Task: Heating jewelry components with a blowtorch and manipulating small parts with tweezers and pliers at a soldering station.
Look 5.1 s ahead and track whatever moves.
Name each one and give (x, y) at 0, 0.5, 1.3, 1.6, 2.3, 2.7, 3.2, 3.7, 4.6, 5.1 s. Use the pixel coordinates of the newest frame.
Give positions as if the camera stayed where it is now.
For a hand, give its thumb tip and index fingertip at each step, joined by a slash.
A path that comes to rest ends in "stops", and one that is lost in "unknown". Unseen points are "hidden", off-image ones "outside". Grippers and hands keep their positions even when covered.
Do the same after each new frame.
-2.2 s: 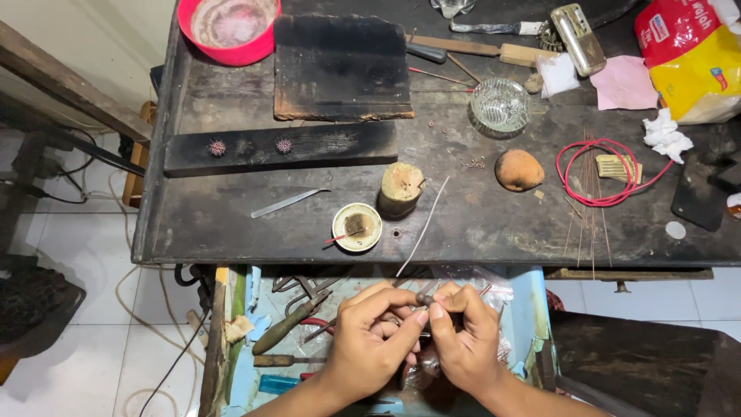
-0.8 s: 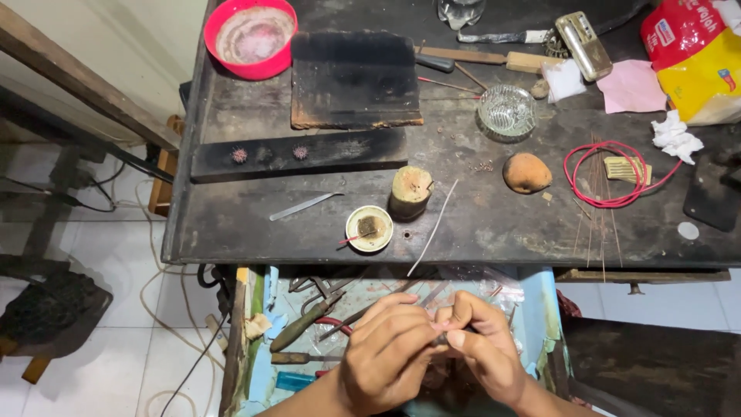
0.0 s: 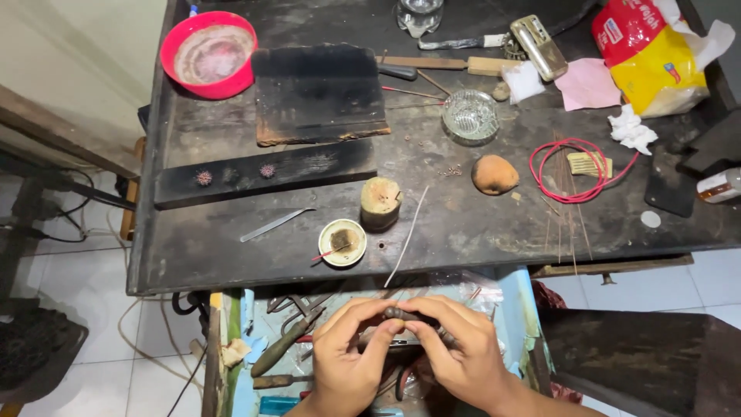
short dark metal mandrel: (403, 314) (405, 303) (405, 302) (404, 303) (407, 299) (410, 304) (473, 241) (473, 199) stops
thin copper wire: hidden hidden hidden hidden (393, 298) (383, 291) (370, 282) (392, 279) (428, 274) (420, 282)
file with olive-green handle: (279, 349) (279, 349) (279, 349) (279, 349) (279, 349) (279, 349) (279, 349) (279, 349) (279, 349) (284, 306)
left hand: (397, 319)/(394, 307) (398, 314)/(397, 296) (399, 309)/(397, 295) (396, 306)/(395, 296) (395, 306)/(396, 297) (379, 300)/(372, 286) (373, 290)/(355, 285) (397, 318)/(374, 292) (355, 373)/(348, 367) (281, 322)/(279, 312)
right hand: (413, 320)/(404, 307) (417, 309)/(404, 296) (419, 305)/(399, 301) (419, 305)/(396, 302) (423, 299)/(398, 300) (410, 311)/(400, 283) (462, 244)/(465, 232) (428, 277)/(421, 272) (440, 277)/(436, 272) (431, 283)/(431, 281)

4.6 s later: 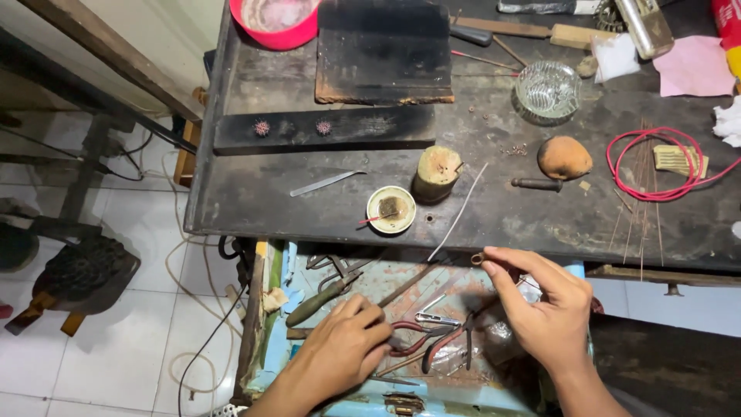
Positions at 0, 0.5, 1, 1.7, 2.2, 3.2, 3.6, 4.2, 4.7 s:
thin copper wire: (479, 258) (470, 264) (465, 268) (466, 271) (474, 298) (451, 347) (448, 358) (449, 360) hidden
dark iron scissors: (337, 270) (337, 270) (337, 270) (342, 282) (338, 305) (412, 347) (410, 352) (413, 352) (416, 345)
file with olive-green handle: (315, 302) (325, 268) (290, 261) stops
left hand: (386, 343)/(380, 336) (319, 283)/(318, 273) (337, 285)/(332, 257) (333, 307)/(319, 296) (310, 331)/(309, 318) (389, 358)/(399, 335) (388, 351)/(395, 344) (391, 348)/(398, 343) (395, 362)/(413, 352)
right hand: (492, 263)/(488, 257) (481, 268)/(481, 266) (478, 274)/(490, 265) (477, 278)/(484, 277) (489, 305)/(515, 301) (463, 352)/(496, 341) (458, 359)/(477, 350) (455, 363)/(466, 351) (464, 321)/(471, 320)

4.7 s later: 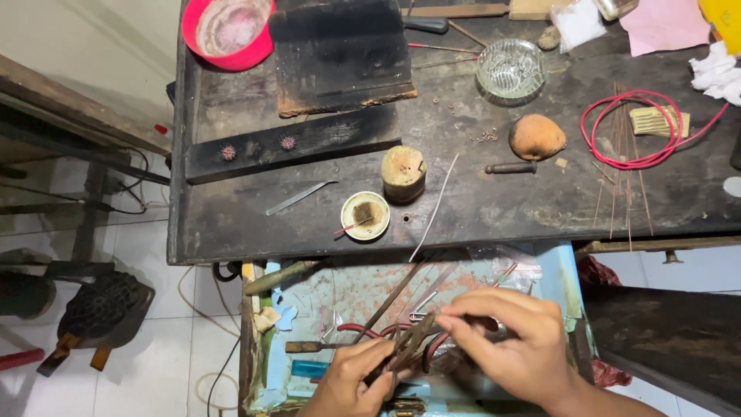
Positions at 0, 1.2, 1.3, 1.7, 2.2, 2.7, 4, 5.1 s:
dark iron scissors: (408, 346) (325, 302) (318, 303) (312, 304) stops
red-handled pliers: (360, 331) (360, 331) (360, 331) (360, 331) (399, 333) (406, 329) (398, 295) (407, 312)
tiny copper wire ring: hidden hidden hidden hidden hidden hidden (433, 292) (429, 309)
left hand: (390, 366)/(407, 353) (320, 335)/(313, 315) (318, 329)/(301, 310) (380, 349)/(383, 333) (397, 356)/(396, 331) (385, 337)/(401, 327) (410, 308)/(426, 305) (413, 327)/(425, 306)
right hand: (441, 321)/(448, 319) (467, 224)/(460, 220) (470, 206)/(464, 200) (500, 218)/(498, 207) (461, 288)/(466, 257) (465, 282)/(466, 265) (443, 289)/(448, 273) (429, 315)/(436, 294)

